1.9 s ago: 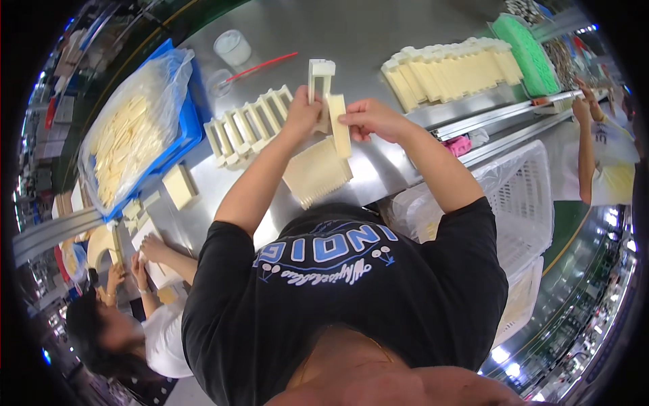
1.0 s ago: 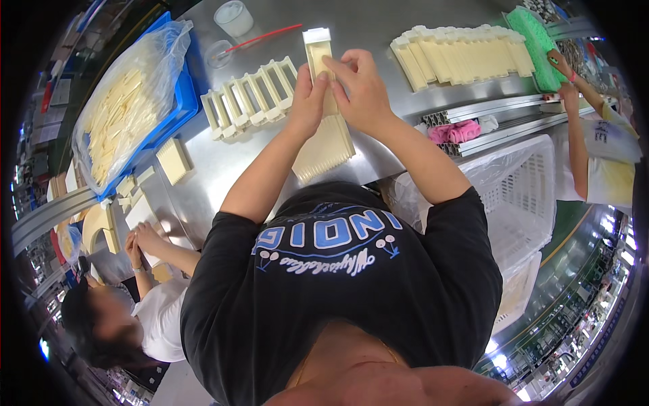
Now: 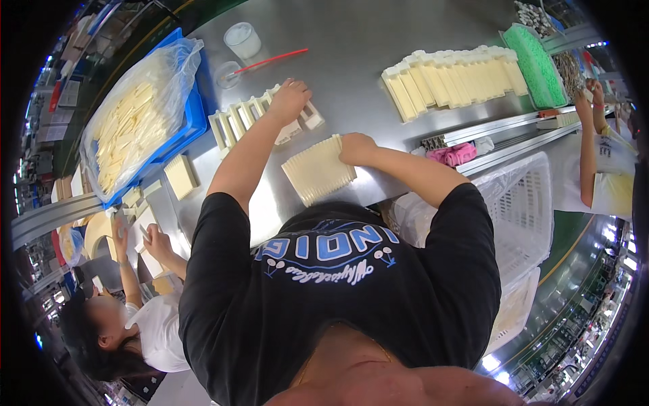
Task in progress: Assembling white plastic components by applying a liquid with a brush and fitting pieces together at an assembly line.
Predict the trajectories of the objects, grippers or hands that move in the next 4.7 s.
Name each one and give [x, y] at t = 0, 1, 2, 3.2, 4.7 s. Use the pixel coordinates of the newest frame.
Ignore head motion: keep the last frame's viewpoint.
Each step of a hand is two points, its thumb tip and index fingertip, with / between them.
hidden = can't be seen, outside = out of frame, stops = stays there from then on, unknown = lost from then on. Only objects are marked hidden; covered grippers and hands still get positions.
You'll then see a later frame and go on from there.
white slotted plastic housing: [303, 108] [316, 102] [344, 99] [398, 93] [398, 93]
white slotted plastic housing: [276, 95] [276, 95] [276, 95] [300, 97] [371, 91]
cream rectangular insert: [345, 157] [325, 116] [346, 101] [401, 97] [401, 97]
cream rectangular insert: hidden hidden hidden [336, 133] [375, 95]
left hand: [299, 100]/[307, 95] [307, 104]/[322, 99] [348, 115]/[337, 93] [302, 91]/[303, 91] [348, 120]/[349, 103]
right hand: [345, 153]/[347, 151] [326, 102]/[334, 84] [340, 100]/[344, 83] [333, 129]/[336, 132] [368, 93]/[373, 76]

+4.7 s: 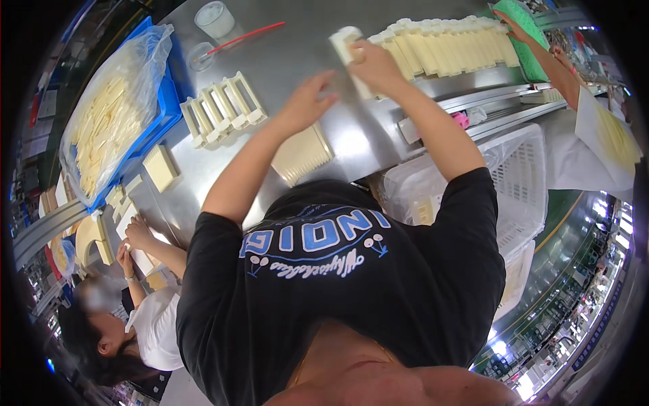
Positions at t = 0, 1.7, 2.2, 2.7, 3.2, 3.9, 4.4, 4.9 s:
white slotted plastic housing: [354, 62] [371, 71] stops
white slotted plastic housing: [246, 98] [299, 81] [291, 79] [306, 71] [358, 73] stops
white slotted plastic housing: [233, 105] [233, 105] [233, 105] [233, 105] [239, 108] [251, 79] [286, 79] [283, 76]
cream rectangular insert: [358, 66] [374, 75] stops
cream rectangular insert: hidden [304, 94] [298, 88] [311, 74] [362, 77] stops
cream rectangular insert: hidden hidden hidden hidden hidden [316, 118] [296, 91] [288, 79]
left hand: [331, 94]/[330, 76] [287, 79]/[299, 73] [280, 77]/[293, 66] [318, 84]/[307, 69] [230, 95]/[241, 79] [253, 76]/[256, 76] [276, 81]/[285, 70] [295, 81]/[291, 69]
right hand: [350, 65]/[355, 47] [302, 90]/[303, 91] [303, 87]/[306, 56] [306, 88]/[309, 64] [338, 91]/[339, 83] [311, 118]/[316, 114] [295, 88]/[302, 60] [295, 91]/[290, 66]

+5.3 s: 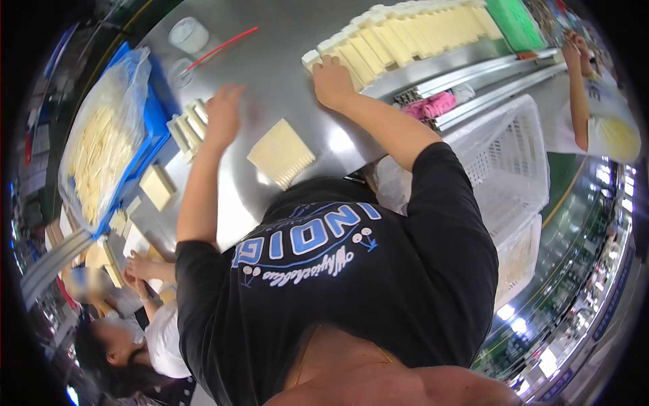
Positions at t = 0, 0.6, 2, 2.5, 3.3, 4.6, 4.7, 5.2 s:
white slotted plastic housing: [317, 73] [335, 62] [342, 66] stops
white slotted plastic housing: [204, 119] [208, 117] [252, 93] [244, 90] [397, 32] hidden hidden hidden
white slotted plastic housing: [193, 130] [193, 130] [193, 130] [193, 130] [198, 139] [239, 96] stops
cream rectangular insert: [320, 76] [339, 66] [345, 69] stops
cream rectangular insert: hidden hidden [272, 96] [262, 86] [404, 37] hidden hidden hidden
cream rectangular insert: hidden hidden [267, 137] [267, 137] [267, 137] [244, 108] stops
left hand: [234, 106]/[241, 86] [207, 113]/[209, 105] [252, 87]/[260, 77] [265, 82]/[261, 69] [193, 137]/[203, 127] [239, 89]/[251, 77] stops
right hand: [319, 81]/[320, 72] [333, 67]/[333, 58] [272, 94]/[273, 64] [273, 99]/[268, 74] [396, 37]/[398, 32] [264, 100]/[265, 63] [264, 101]/[264, 64] [266, 100]/[259, 63]

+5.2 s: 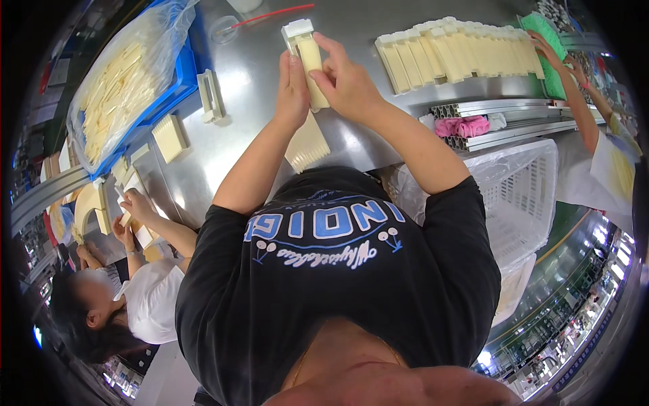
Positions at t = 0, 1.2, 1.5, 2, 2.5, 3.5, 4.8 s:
white slotted plastic housing: [303, 62] [451, 57] hidden hidden hidden hidden hidden
white slotted plastic housing: [210, 96] [213, 89] [261, 81] [255, 70] [276, 76] [313, 62] [431, 58]
cream rectangular insert: [312, 73] [451, 62] hidden hidden hidden hidden hidden
cream rectangular insert: hidden hidden hidden [319, 127] [325, 110] [322, 75] [434, 63]
cream rectangular insert: hidden hidden hidden [314, 131] [319, 114] [326, 127] [326, 127]
left hand: [292, 57]/[305, 49] [228, 91]/[218, 80] [249, 83]/[246, 76] [253, 68]/[253, 63] [280, 73]/[283, 73] [300, 58]/[313, 50] [335, 336]/[512, 248]
right hand: [316, 75]/[320, 36] [433, 56]/[438, 51] [336, 108]/[344, 102] [319, 126]/[324, 116] [319, 110]/[325, 109] [324, 68]/[334, 40] [419, 60]/[426, 49]

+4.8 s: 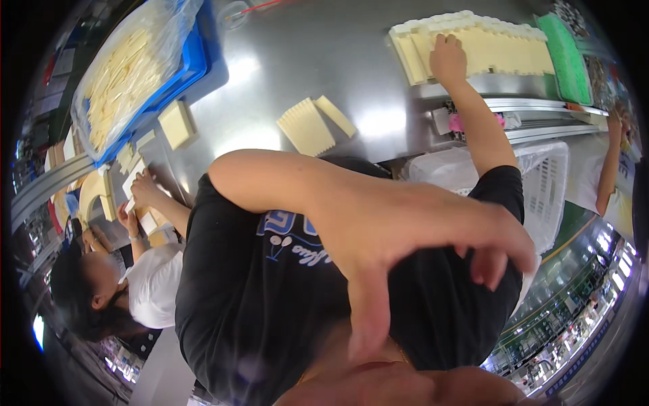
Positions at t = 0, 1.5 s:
left hand: [340, 344]/[523, 259] [426, 180]/[425, 169]
right hand: [433, 52]/[440, 42] [426, 204]/[426, 205]

